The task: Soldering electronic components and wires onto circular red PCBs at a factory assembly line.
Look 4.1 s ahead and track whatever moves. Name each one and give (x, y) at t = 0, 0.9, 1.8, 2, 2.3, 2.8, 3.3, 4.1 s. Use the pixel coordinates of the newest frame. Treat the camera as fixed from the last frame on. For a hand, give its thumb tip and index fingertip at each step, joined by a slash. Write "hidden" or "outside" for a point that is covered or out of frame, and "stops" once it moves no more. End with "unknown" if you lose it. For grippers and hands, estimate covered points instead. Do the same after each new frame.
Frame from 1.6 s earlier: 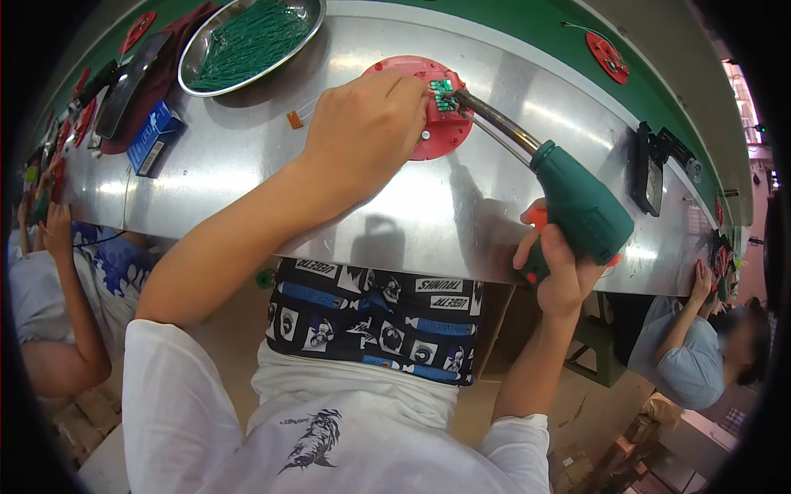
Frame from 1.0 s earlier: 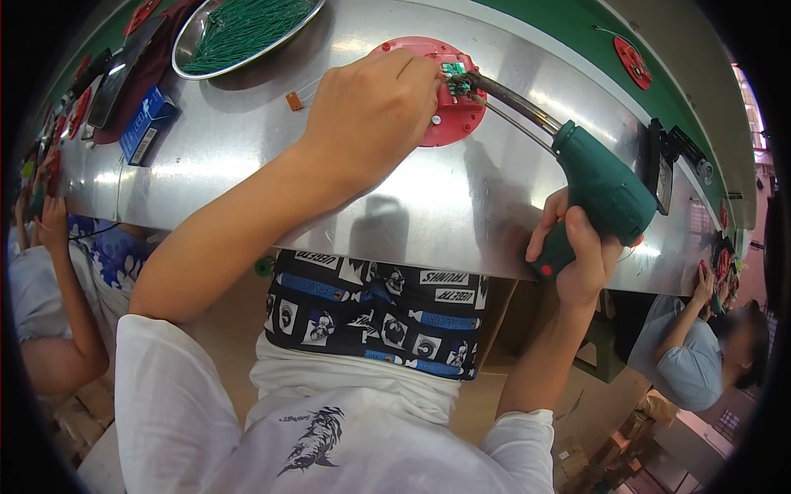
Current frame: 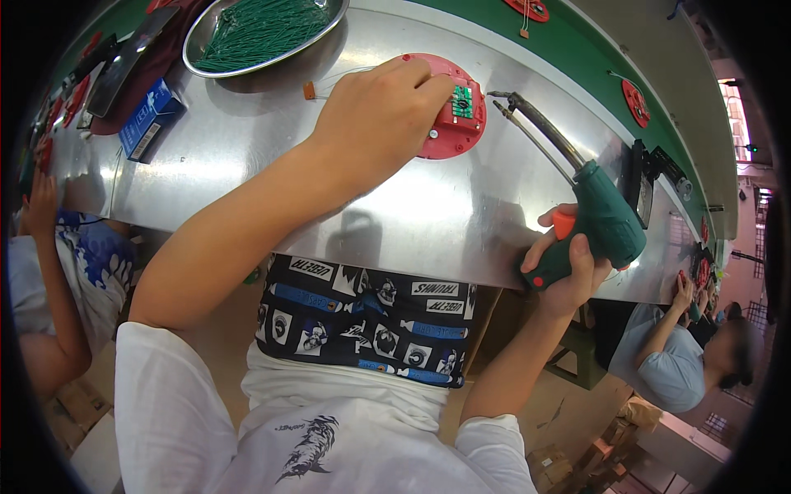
green soldering gun: (606, 216) (584, 212) (630, 240) (641, 246) (649, 255) (647, 286) (644, 278) (647, 265)
red disc with circuit board: (434, 106) (434, 106) (434, 106) (434, 106) (459, 100) (566, 1) (591, 62) (591, 62)
red disc with circuit board: (528, 6) (528, 6) (528, 6) (528, 6) (528, 6) (528, 6) (630, 52) (379, 132)
left hand: (433, 103)/(433, 95) (432, 104)/(441, 94) (434, 107)/(441, 98) (427, 106)/(436, 97) (426, 97)/(431, 75) (544, 13)/outside (611, 46)/(600, 41) (311, 5)/(301, 3)
right hand: (586, 232)/(574, 199) (555, 235)/(562, 194) (608, 248)/(599, 223) (623, 251)/(613, 230) (639, 261)/(623, 237) (631, 282)/(626, 258) (632, 277)/(621, 257) (634, 259)/(623, 247)

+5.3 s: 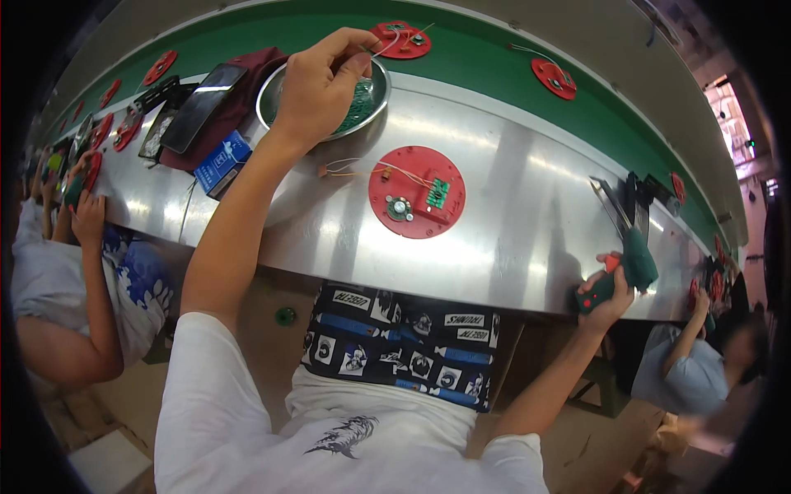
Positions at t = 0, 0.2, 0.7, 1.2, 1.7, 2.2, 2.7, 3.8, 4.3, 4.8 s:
green soldering gun: (637, 262) (635, 265) (547, 274) (548, 272) (558, 266) (563, 271) (580, 262) (554, 274) (540, 280) (546, 267)
thin green wire: (370, 54) (414, 126) (424, 190) hidden hidden hidden hidden hidden hidden hidden
left hand: (364, 57)/(376, 48) (397, 124)/(406, 121) (410, 196)/(414, 186) (413, 194)/(416, 185) (416, 193)/(416, 186) (418, 193)/(421, 183) (417, 195)/(412, 189) (394, 186)/(420, 164) (415, 192)/(420, 187) (416, 192)/(418, 185)
right hand: (622, 268)/(615, 253) (617, 274)/(608, 255) (521, 295)/(525, 264) (520, 296)/(524, 264) (538, 287)/(529, 257) (540, 290)/(541, 254) (569, 276)/(546, 264) (530, 294)/(536, 254) (513, 302)/(518, 261) (524, 290)/(520, 256)

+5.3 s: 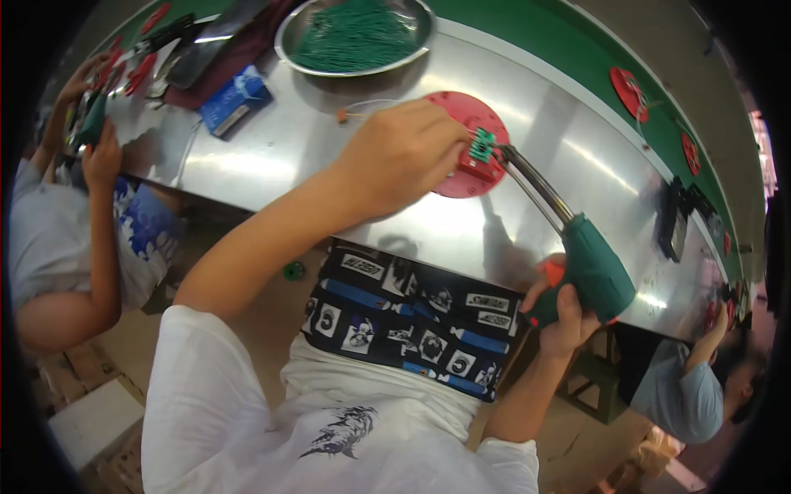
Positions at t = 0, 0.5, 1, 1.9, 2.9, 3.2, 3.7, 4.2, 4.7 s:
green soldering gun: (596, 268) (633, 272) (681, 318) (672, 325) (672, 287) (665, 266) stops
red disc with circuit board: (459, 143) (459, 143) (516, 128) (606, 58) stops
red disc with circuit board: (628, 94) (628, 94) (628, 94) (644, 114) (477, 139) stops
left hand: (458, 150)/(461, 140) (456, 159)/(452, 152) (492, 126)/(524, 86) (652, 132)/(644, 117) (436, 35)/(439, 32) (395, 29)/(383, 21) (383, 8)/(377, 5) outside outside
right hand: (566, 288)/(573, 246) (612, 287)/(596, 261) (672, 315)/(665, 294) (668, 324)/(656, 300) (657, 295)/(644, 263) (655, 270)/(639, 249) stops

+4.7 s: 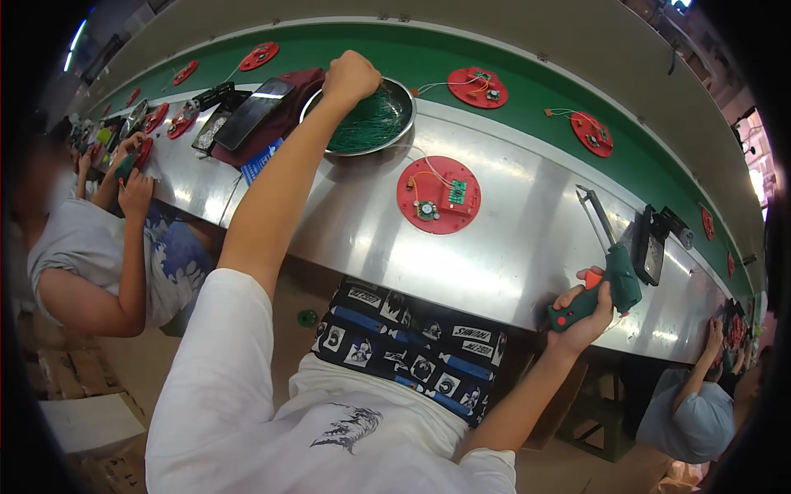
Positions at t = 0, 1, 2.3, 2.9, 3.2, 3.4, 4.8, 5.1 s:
green soldering gun: (622, 279) (629, 285) (551, 265) (572, 260) (567, 260) (563, 264) (593, 268) (607, 274)
red disc with circuit board: (477, 88) (522, 104) (516, 177) stops
left hand: (371, 77)/(370, 71) (526, 88)/(521, 88) (440, 192)/(439, 185) (442, 192)/(441, 186) (439, 192)/(442, 185) (439, 195)/(443, 185) (437, 188)/(438, 177) (439, 197)/(462, 159)
right hand: (609, 282)/(593, 268) (618, 286)/(602, 268) (520, 287)/(521, 261) (553, 277)/(553, 250) (546, 278)/(548, 251) (542, 283)/(545, 253) (576, 279)/(561, 267) (592, 280)/(571, 268)

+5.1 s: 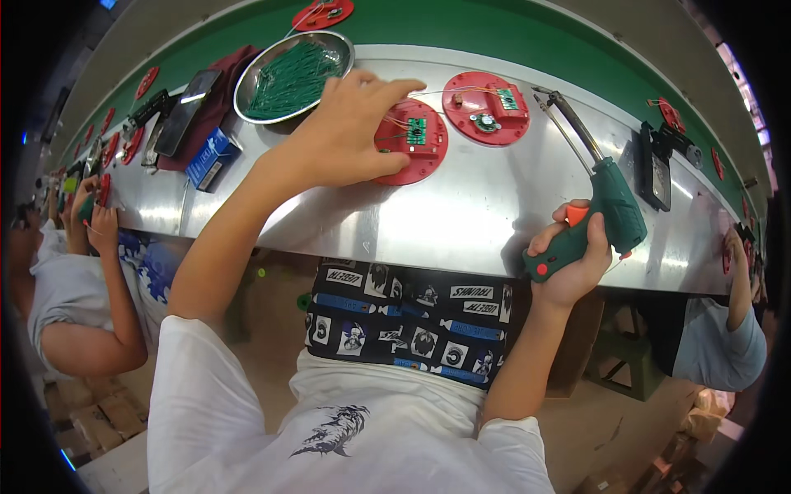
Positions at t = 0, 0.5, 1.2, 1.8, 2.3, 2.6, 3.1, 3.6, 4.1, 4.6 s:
red disc with circuit board: (403, 141) (485, 11) stops
red disc with circuit board: (323, 14) (323, 14) (422, 3) (402, 162) stops
left hand: (397, 146)/(414, 96) (430, 15)/outside outside (374, 103)/(364, 106) (330, 52)/(332, 47) (325, 49)/(326, 44) (325, 76)/(324, 70) (325, 81)/(326, 79) (324, 79)/(324, 79) (327, 38)/(328, 35)
right hand: (601, 215)/(573, 204) (610, 216)/(584, 205) (610, 213)/(583, 204) (614, 217)/(587, 205) (615, 215)/(589, 202) (612, 213)/(587, 200) (612, 214)/(584, 200) stops

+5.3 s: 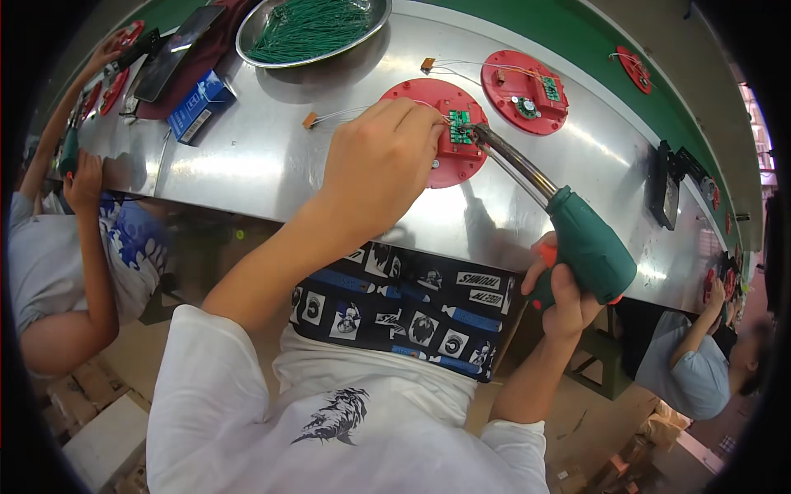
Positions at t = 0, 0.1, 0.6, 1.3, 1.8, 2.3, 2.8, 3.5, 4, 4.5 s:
green soldering gun: (590, 245) (586, 246) (593, 234) (598, 238) (590, 246) (591, 244) (598, 239) (640, 232) (654, 239) (647, 229)
red disc with circuit board: (433, 132) (433, 132) (433, 132) (433, 132) (433, 132) (433, 132) (433, 132) (437, 134) (508, 14) outside
left hand: (432, 133)/(435, 125) (433, 135)/(435, 127) (431, 134)/(433, 126) (434, 141)/(439, 127) (430, 143)/(441, 127) (430, 142)/(441, 127) (434, 144)/(443, 129) (431, 139)/(440, 112) (523, 21)/outside outside
right hand: (552, 268)/(565, 226) (549, 267)/(560, 227) (564, 260)/(562, 219) (572, 263)/(571, 216) (560, 271)/(563, 222) (562, 271)/(563, 222) (572, 267)/(568, 225) (623, 246)/(600, 223) (642, 239)/(619, 225) (636, 231)/(615, 216)

